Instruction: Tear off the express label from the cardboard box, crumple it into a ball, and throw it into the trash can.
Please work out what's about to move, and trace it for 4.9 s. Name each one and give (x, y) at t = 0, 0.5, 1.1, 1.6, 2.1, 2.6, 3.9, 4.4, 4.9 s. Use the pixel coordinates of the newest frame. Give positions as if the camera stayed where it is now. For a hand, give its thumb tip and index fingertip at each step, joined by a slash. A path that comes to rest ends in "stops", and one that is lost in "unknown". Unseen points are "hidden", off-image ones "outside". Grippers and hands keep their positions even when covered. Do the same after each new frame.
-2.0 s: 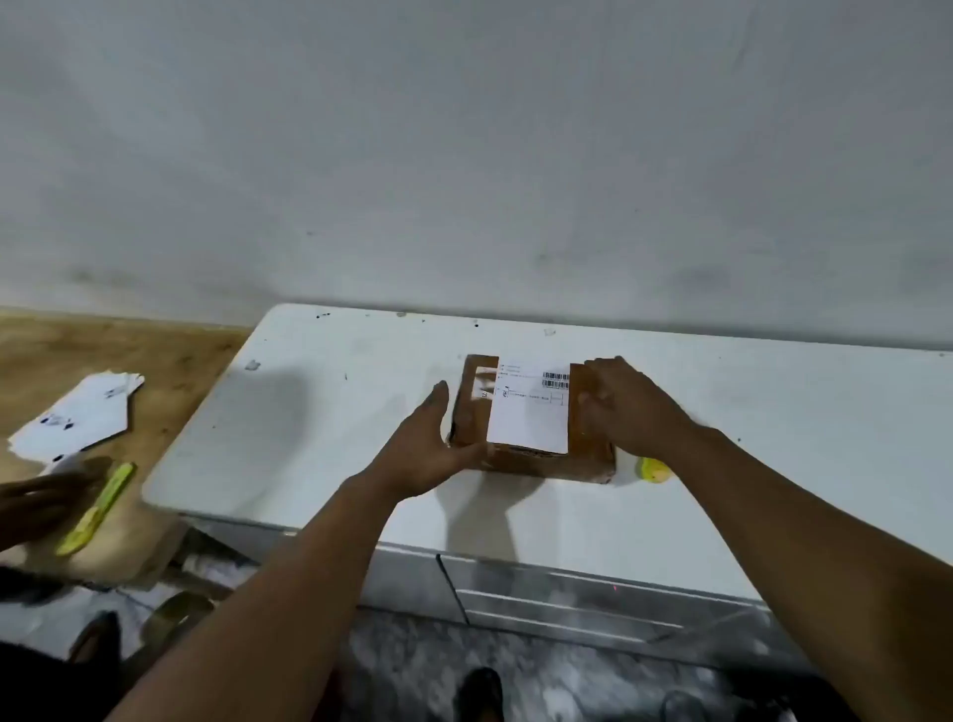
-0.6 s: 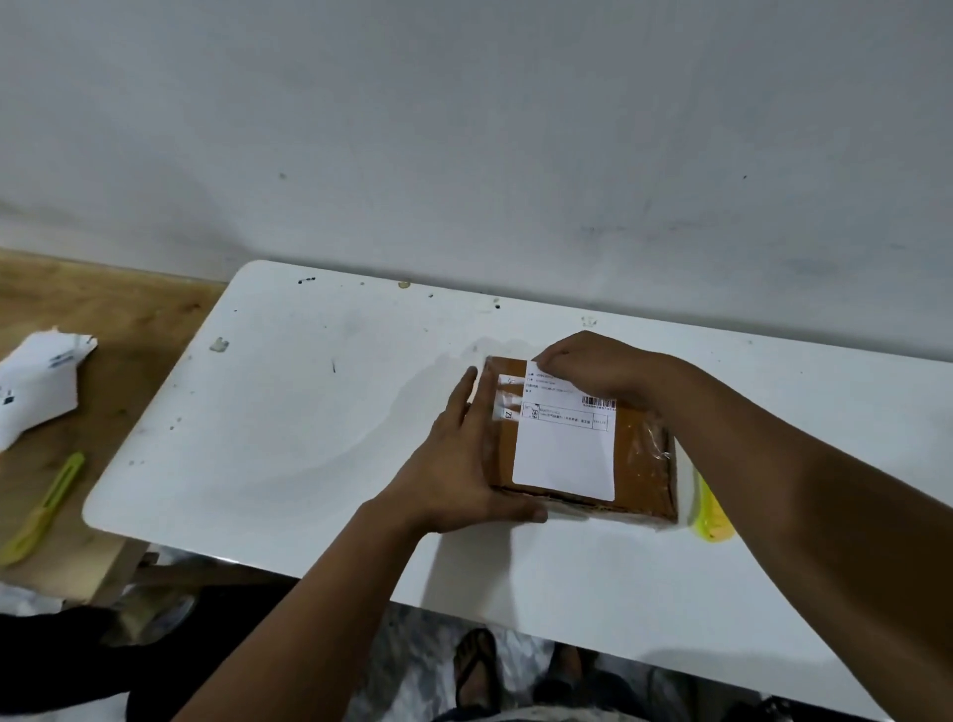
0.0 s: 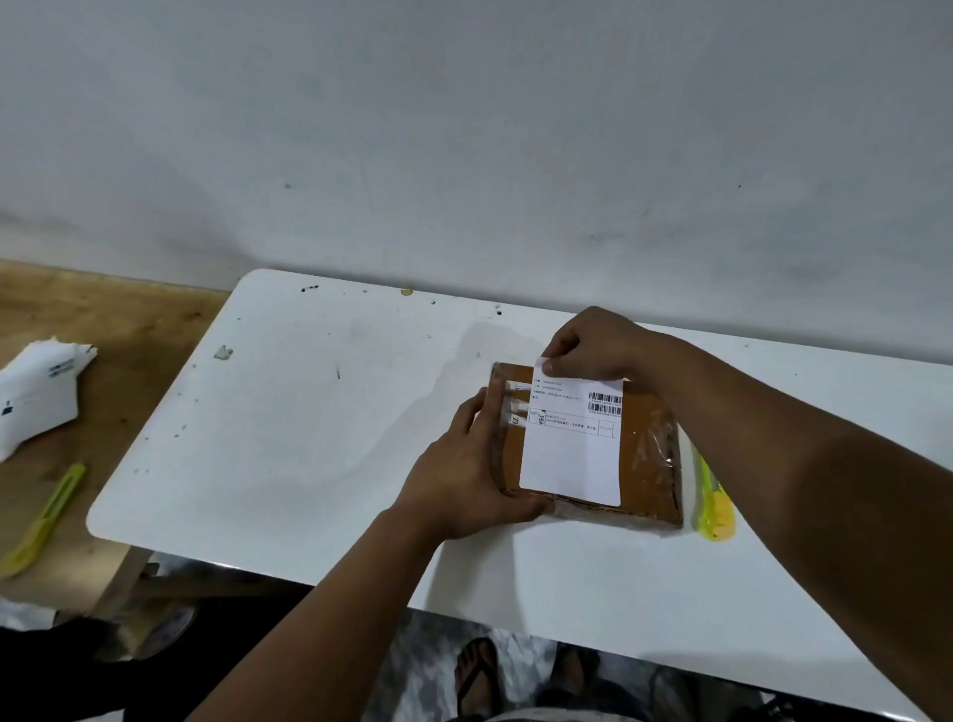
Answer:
left hand: (551, 505)/(499, 366) (558, 502)/(501, 366) (566, 497)/(496, 363) (573, 496)/(503, 368) (577, 490)/(504, 375) (572, 490)/(501, 367) (577, 498)/(515, 368) (581, 499)/(511, 367) (590, 493)/(516, 361)
right hand: (543, 364)/(541, 364) (548, 372)/(543, 372) (554, 380)/(543, 378) (554, 376)/(545, 380) (555, 383)/(549, 385) (575, 405)/(563, 404) (613, 413)/(617, 426) (595, 417)/(607, 379) (578, 404)/(577, 403)

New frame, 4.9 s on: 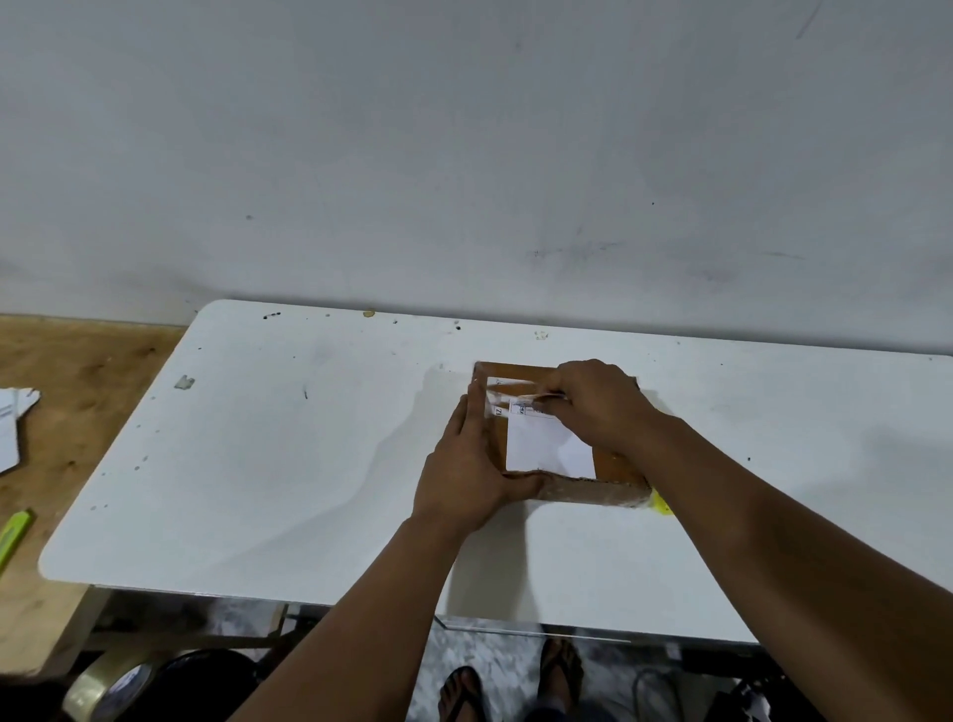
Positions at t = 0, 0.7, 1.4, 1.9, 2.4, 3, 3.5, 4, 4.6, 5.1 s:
brown taped cardboard box: (560, 432) (556, 430) (552, 422) (555, 420) (553, 420) (549, 419) (516, 409) stops
white paper shipping label: (546, 438) (552, 427) (556, 427) (557, 422) (554, 422) (636, 397) (734, 427) outside outside outside
left hand: (554, 476)/(478, 362) (557, 478)/(478, 361) (561, 476)/(479, 360) (560, 476)/(481, 360) (558, 475)/(479, 359) (563, 485)/(474, 364) (744, 408)/(756, 378) outside outside outside
right hand: (536, 399)/(536, 400) (559, 410)/(552, 394) (588, 401)/(576, 400) (576, 420)/(582, 362) (567, 420)/(560, 396) (653, 401)/(638, 384) (743, 424)/(738, 438) outside outside outside

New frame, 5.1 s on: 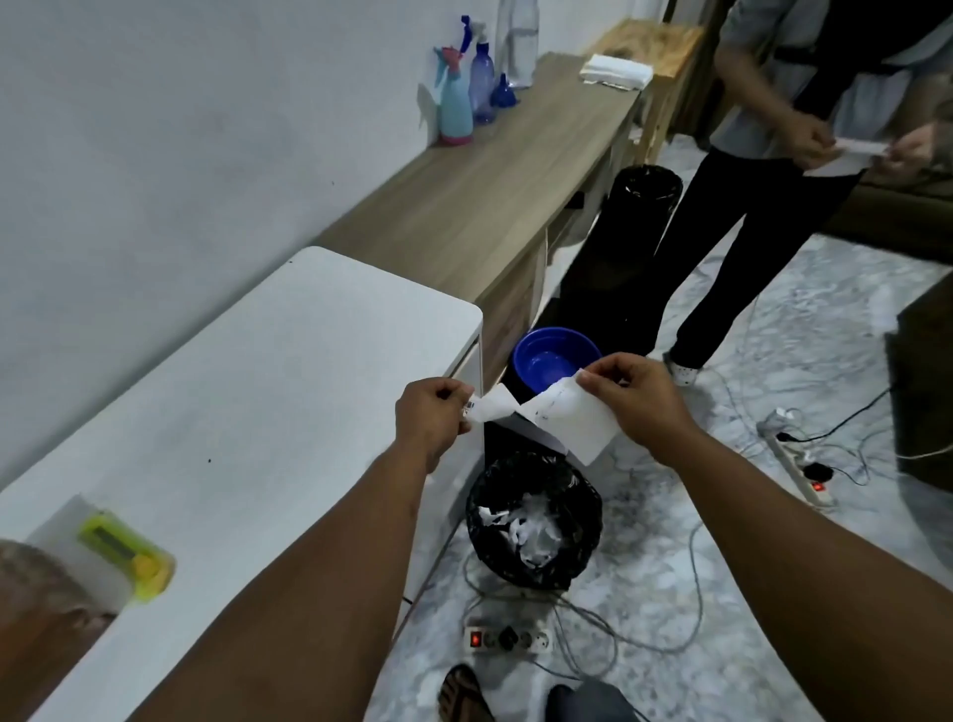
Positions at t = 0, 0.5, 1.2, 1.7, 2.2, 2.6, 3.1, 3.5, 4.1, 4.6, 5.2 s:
white paper shipping label: (554, 415) (577, 363) (580, 363) (569, 360) (557, 356) (556, 360) (559, 351) (604, 341) (577, 339) (565, 353) (572, 364)
left hand: (467, 388)/(472, 396) (524, 343)/(533, 353) (563, 344)/(556, 327) (553, 342)/(561, 336) (542, 338)/(550, 331) (536, 345)/(543, 338) (494, 348)/(494, 338) (476, 338)/(477, 329) (538, 315)/(546, 316) (551, 340)/(540, 309) (546, 349)/(562, 345)
right hand: (576, 376)/(580, 381) (592, 327)/(592, 335) (574, 337)/(565, 321) (558, 340)/(557, 346) (549, 337)/(547, 334) (550, 339)/(547, 339) (568, 325)/(568, 320) (607, 307)/(608, 303) (591, 314)/(599, 312) (573, 333)/(586, 303) (566, 340)/(562, 334)

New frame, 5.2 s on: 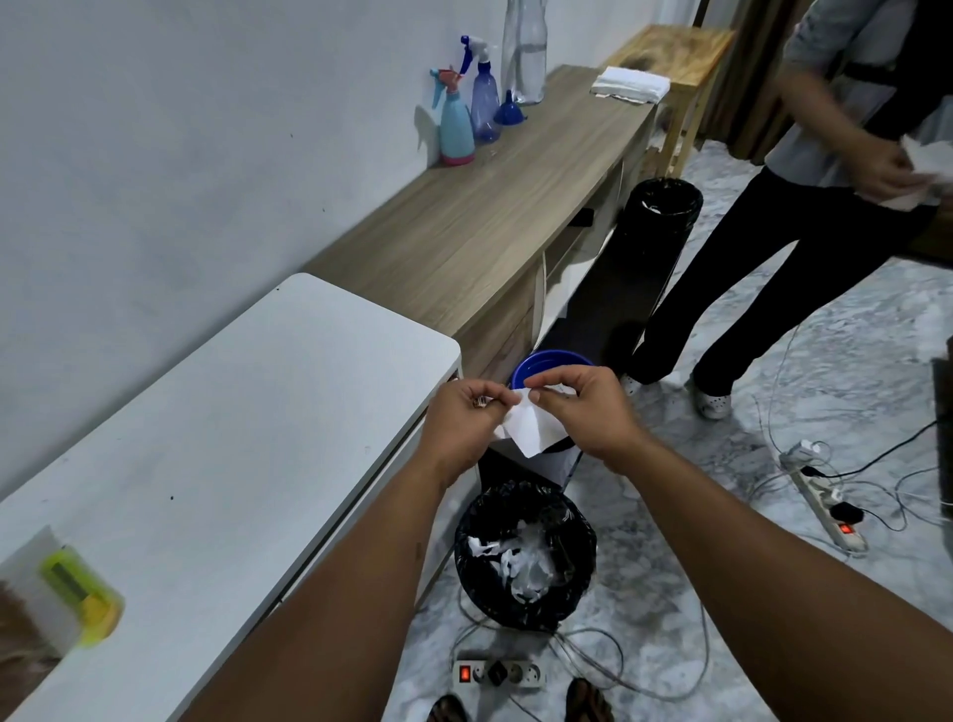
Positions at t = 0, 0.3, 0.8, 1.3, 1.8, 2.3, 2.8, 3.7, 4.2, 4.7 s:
white paper shipping label: (529, 421) (531, 424) (525, 420) (517, 418) (531, 402) (528, 413) (525, 446) (517, 558) stops
left hand: (506, 401)/(522, 399) (515, 398)/(521, 392) (508, 393)/(513, 393) (493, 385)/(500, 385) (508, 387)/(508, 372) (510, 398)/(510, 396) (517, 421)/(520, 420) (508, 503)/(502, 492) (470, 492)/(467, 483) (290, 551)/(289, 528)
right hand: (529, 392)/(523, 386) (531, 395)/(527, 385) (530, 394)/(519, 395) (518, 388)/(510, 383) (539, 376)/(534, 365) (531, 401)/(553, 371) (517, 439)/(527, 441) (536, 504)/(539, 490) (506, 487)/(501, 469) (355, 500)/(346, 485)

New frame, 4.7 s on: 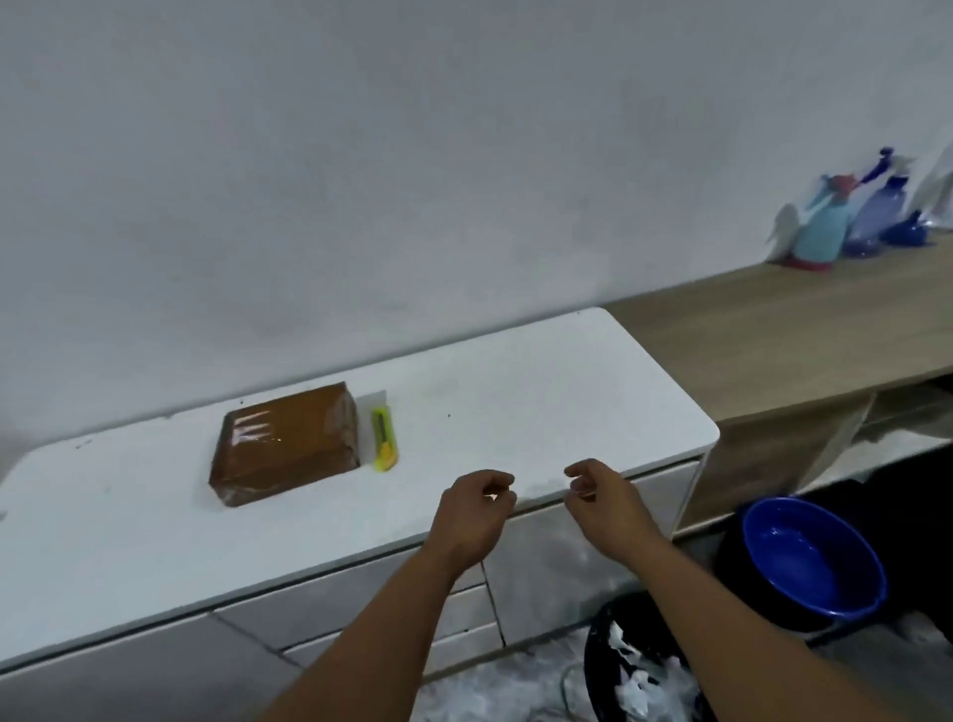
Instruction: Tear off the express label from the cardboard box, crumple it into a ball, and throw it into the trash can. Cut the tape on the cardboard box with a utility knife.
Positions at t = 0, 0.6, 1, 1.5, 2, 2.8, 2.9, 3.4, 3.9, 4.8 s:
yellow-green utility knife: (384, 438) (384, 438) (384, 438) (383, 431) (378, 396) (364, 401) (364, 403) (347, 397) (347, 393) (329, 401)
left hand: (511, 494)/(515, 479) (262, 494)/(271, 489) (221, 481)/(202, 470) (267, 458)/(218, 410) (267, 461)/(224, 403) (259, 454)/(235, 408) (257, 452)/(234, 409) (262, 457)/(216, 408) (262, 468)/(225, 408) (259, 459)/(228, 404)
right hand: (567, 493)/(565, 478) (371, 475)/(372, 462) (360, 464)/(364, 451) (376, 446)/(396, 430) (379, 404)/(380, 402) (367, 415)/(365, 428) (364, 413)/(368, 431) (354, 403)/(355, 417) (350, 396)/(358, 408) (340, 412)/(338, 421)

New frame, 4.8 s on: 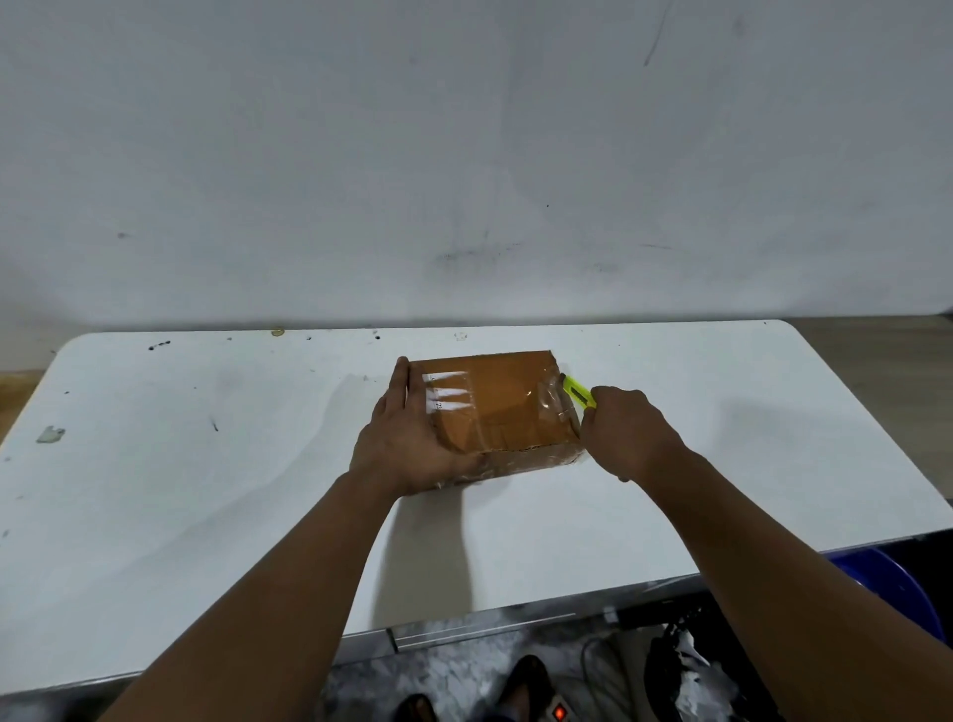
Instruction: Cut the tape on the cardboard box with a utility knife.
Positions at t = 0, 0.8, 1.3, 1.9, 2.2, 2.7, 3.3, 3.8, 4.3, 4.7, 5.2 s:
brown taped cardboard box: (493, 417) (494, 414) (485, 410) (490, 405) (480, 405) (489, 392) stops
yellow-green utility knife: (582, 395) (599, 428) (576, 382) (565, 359) (508, 378) (449, 415) (441, 409) (442, 414) (464, 427) (485, 442) (488, 442)
left hand: (496, 457)/(414, 355) (492, 451)/(413, 357) (441, 404)/(408, 360) (478, 491)/(394, 378) (484, 492)/(375, 380) (485, 476)/(375, 392) (485, 467)/(385, 393) (481, 470)/(391, 395) (485, 471)/(398, 399) (487, 471)/(390, 398) (484, 470)/(387, 396)
right hand: (597, 415)/(597, 427) (639, 446)/(628, 450) (585, 398)/(575, 406) (578, 376)/(571, 380) (522, 393)/(509, 359) (462, 417)/(451, 408) (450, 413)/(442, 401) (452, 418)/(449, 412) (478, 429)/(461, 416) (496, 442)/(487, 428) (504, 439)/(494, 433)

